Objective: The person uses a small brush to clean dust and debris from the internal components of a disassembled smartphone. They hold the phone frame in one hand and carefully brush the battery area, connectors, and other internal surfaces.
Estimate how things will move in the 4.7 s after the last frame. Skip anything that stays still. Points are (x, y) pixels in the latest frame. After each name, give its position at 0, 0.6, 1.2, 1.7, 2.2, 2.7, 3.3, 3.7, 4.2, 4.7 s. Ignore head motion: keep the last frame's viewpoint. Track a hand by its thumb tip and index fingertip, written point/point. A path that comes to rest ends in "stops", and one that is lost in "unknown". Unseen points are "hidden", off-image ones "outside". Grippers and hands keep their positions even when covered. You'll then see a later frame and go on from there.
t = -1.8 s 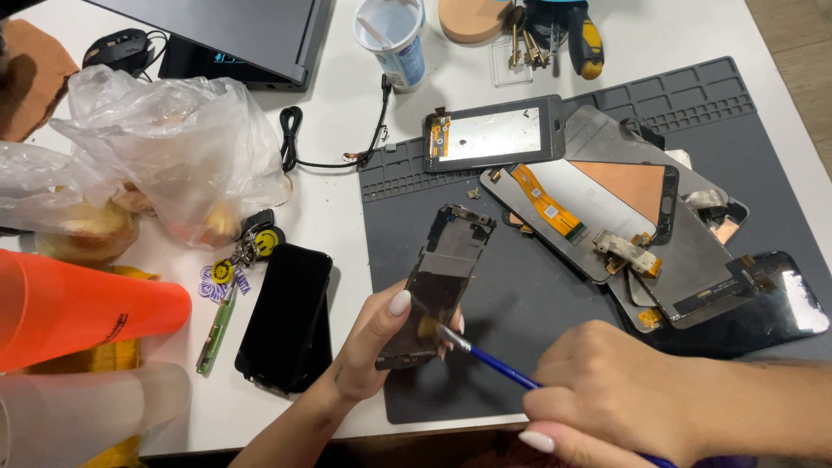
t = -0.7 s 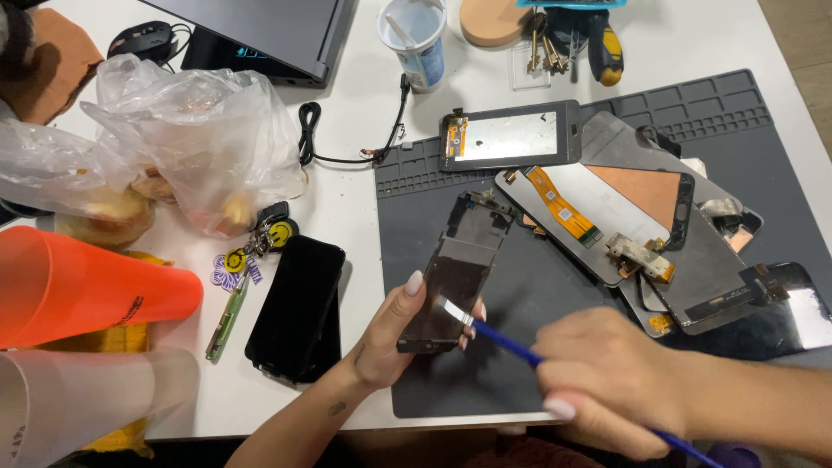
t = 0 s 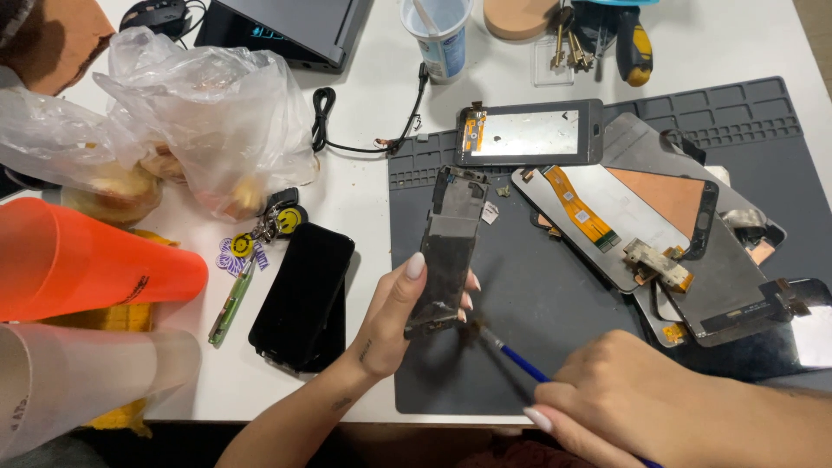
disassembled smartphone frame: (449, 252) (438, 245) (361, 238) (376, 249) (386, 254) (386, 267) (366, 286) (380, 287) (388, 292) (388, 289)
small blue-handled brush: (578, 408) (569, 391) (603, 361) (648, 359) outside (779, 359) (640, 376) (618, 413) (620, 392) (620, 375)
left hand: (416, 258)/(471, 280) (404, 255)/(470, 267) (383, 312)/(396, 202) (450, 337)/(418, 214) (460, 319)/(434, 227) (456, 370)/(434, 243) (467, 377)/(419, 252) (474, 370)/(433, 260) (478, 374)/(441, 261) (483, 377)/(444, 260)
right hand: (537, 417)/(572, 425) (527, 402)/(562, 408) (534, 365)/(519, 347) (582, 385)/(575, 371) outside (662, 321)/(639, 293) (572, 342)/(570, 344) (537, 395)/(545, 394) (556, 373)/(551, 368) (565, 353)/(565, 348)

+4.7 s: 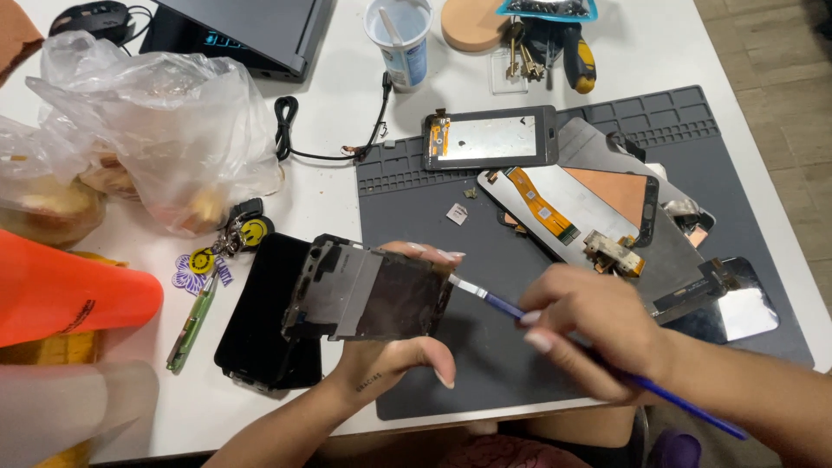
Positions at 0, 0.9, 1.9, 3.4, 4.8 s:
disassembled smartphone frame: (368, 291) (368, 305) (358, 310) (352, 279) (371, 300)
small blue-handled brush: (591, 355) (601, 338) (607, 336) (594, 343) (600, 336)
left hand: (465, 370)/(421, 260) (468, 365)/(422, 262) (449, 391)/(405, 268) (428, 350)/(403, 250) (453, 399)/(416, 265)
right hand: (542, 339)/(540, 335) (554, 310)/(552, 323) (569, 314)/(564, 314) (556, 326)/(552, 323) (570, 332)/(546, 328)

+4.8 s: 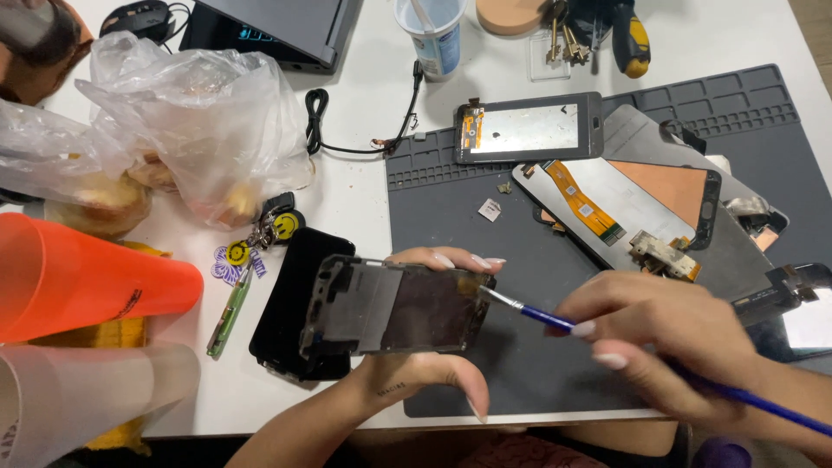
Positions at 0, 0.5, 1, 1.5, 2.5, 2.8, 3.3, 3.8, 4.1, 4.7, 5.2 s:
disassembled smartphone frame: (397, 307) (402, 305) (418, 300) (421, 299) (433, 308) (436, 320) (426, 316) (431, 328) (433, 316) (440, 321) (445, 297)
small blue-handled brush: (647, 358) (647, 362) (649, 372) (629, 406) (625, 371) (608, 374) (573, 413) (582, 462) (602, 418) (611, 354) (594, 412)
left hand: (480, 414)/(444, 271) (480, 419)/(451, 273) (493, 413)/(471, 268) (507, 405)/(470, 272) (511, 415)/(505, 291) (513, 421)/(503, 292) (498, 416)/(472, 291) (490, 424)/(483, 299) (505, 417)/(488, 297) (515, 427)/(493, 298) (513, 394)/(494, 297)
right hand: (613, 351)/(585, 343) (607, 347)/(588, 339) (588, 359)/(575, 353) (556, 397)/(554, 385) (584, 356)/(572, 347) (570, 368)/(564, 353) (527, 440)/(509, 414) (520, 464)/(504, 438) (560, 405)/(551, 393) (567, 322)/(562, 320) (546, 411)/(528, 383)

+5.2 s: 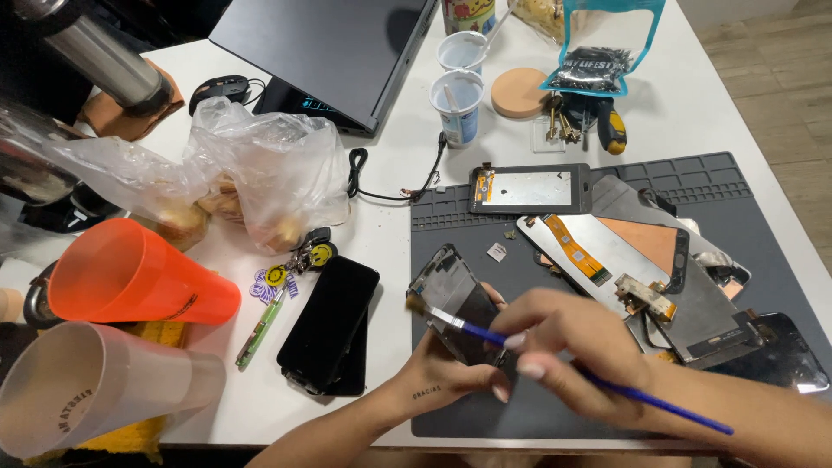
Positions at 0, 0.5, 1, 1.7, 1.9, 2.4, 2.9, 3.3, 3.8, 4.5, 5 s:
disassembled smartphone frame: (460, 306) (467, 309) (471, 323) (475, 326) (474, 323) (468, 320) (467, 316) (474, 322) (484, 325) stops
small blue-handled brush: (569, 368) (579, 344) (609, 295) (641, 345) (641, 332) (654, 347) (659, 342) (671, 340) (691, 348) (693, 349) (686, 348)
left hand: (512, 386)/(499, 310) (512, 389)/(516, 342) (503, 421)/(515, 327) (462, 358)/(521, 343) (459, 350)/(518, 342) (448, 344)/(514, 336) (449, 343)/(515, 334) (470, 361)/(516, 334) (487, 368)/(522, 341) (473, 363)/(519, 336) (475, 361)/(520, 346)
right hand: (534, 364)/(523, 353) (533, 329)/(533, 336) (544, 254)/(548, 276) (559, 343)/(571, 335) (568, 323)/(564, 313) (576, 337)/(576, 342) (601, 325)/(599, 327) (612, 307)/(609, 315) (615, 301)/(626, 315) (617, 316)/(623, 325) (612, 316)/(616, 329)

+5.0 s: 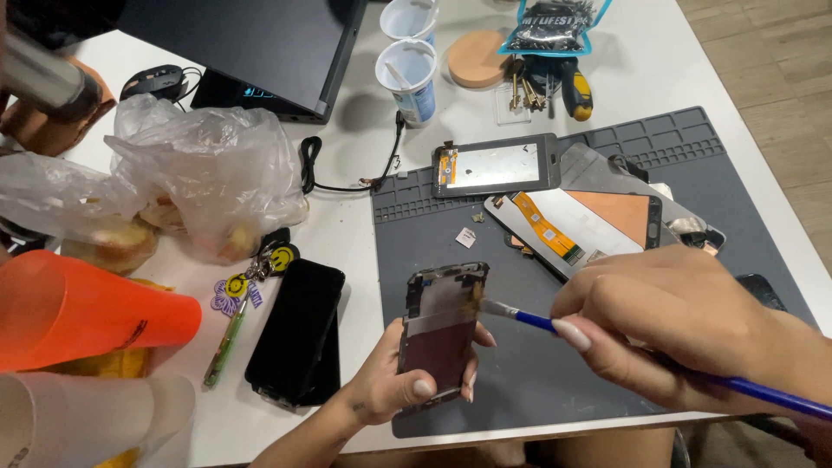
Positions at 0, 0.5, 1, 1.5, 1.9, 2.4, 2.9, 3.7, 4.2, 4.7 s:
disassembled smartphone frame: (439, 337) (463, 349) (464, 350) (465, 350) (461, 345) (451, 339) (448, 338) (439, 340) (440, 336) (443, 333)
small blue-handled brush: (657, 359) (606, 408) (599, 395) (594, 394) (612, 397) (629, 391) (633, 393) (642, 373) (700, 388) (632, 397)
left hand: (431, 383)/(489, 346) (459, 383)/(489, 376) (463, 381)/(499, 374) (463, 381)/(499, 374) (443, 372)/(496, 370) (408, 361)/(495, 360) (405, 358)/(493, 348) (399, 349)/(492, 352) (403, 333)/(491, 342) (409, 335)/(483, 356)
right hand: (574, 327)/(580, 336) (552, 396)/(608, 396) (569, 380)/(623, 384) (565, 377)/(627, 387) (551, 368)/(613, 378) (557, 356)/(632, 364) (568, 360)/(644, 380) (567, 338)/(610, 344) (574, 313)/(657, 338) (542, 410)/(548, 368)

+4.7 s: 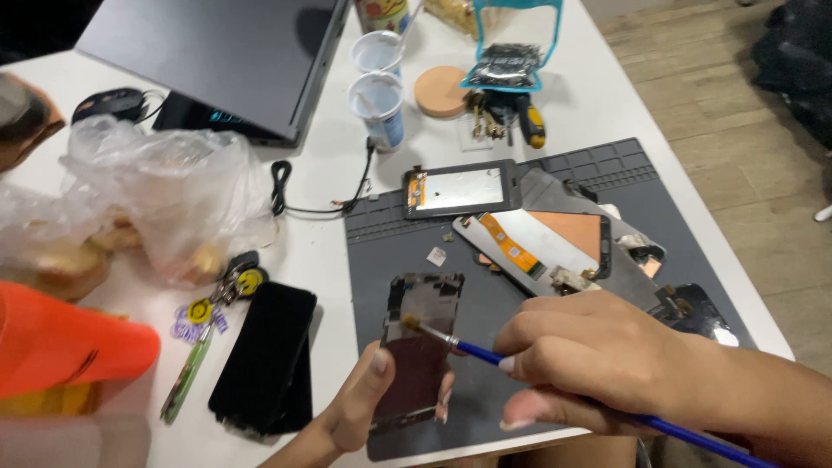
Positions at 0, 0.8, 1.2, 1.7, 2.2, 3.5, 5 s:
disassembled smartphone frame: (416, 351) (416, 346) (407, 341) (399, 338) (407, 341) (390, 331) (368, 325)
small blue-handled brush: (591, 396) (538, 411) (534, 415) (552, 404) (539, 408) (536, 419) (529, 414)
left hand: (384, 354)/(455, 373) (372, 352)/(469, 349) (360, 344)/(461, 347) (351, 333)/(457, 344) (361, 333)/(460, 350) (343, 317)/(446, 340) (325, 321)/(422, 324)
right hand: (513, 415)/(517, 376) (493, 424)/(497, 407) (475, 429)/(486, 406) (505, 401)/(519, 397) (474, 425)/(483, 397) (470, 413)/(496, 402) (462, 411)/(466, 408)

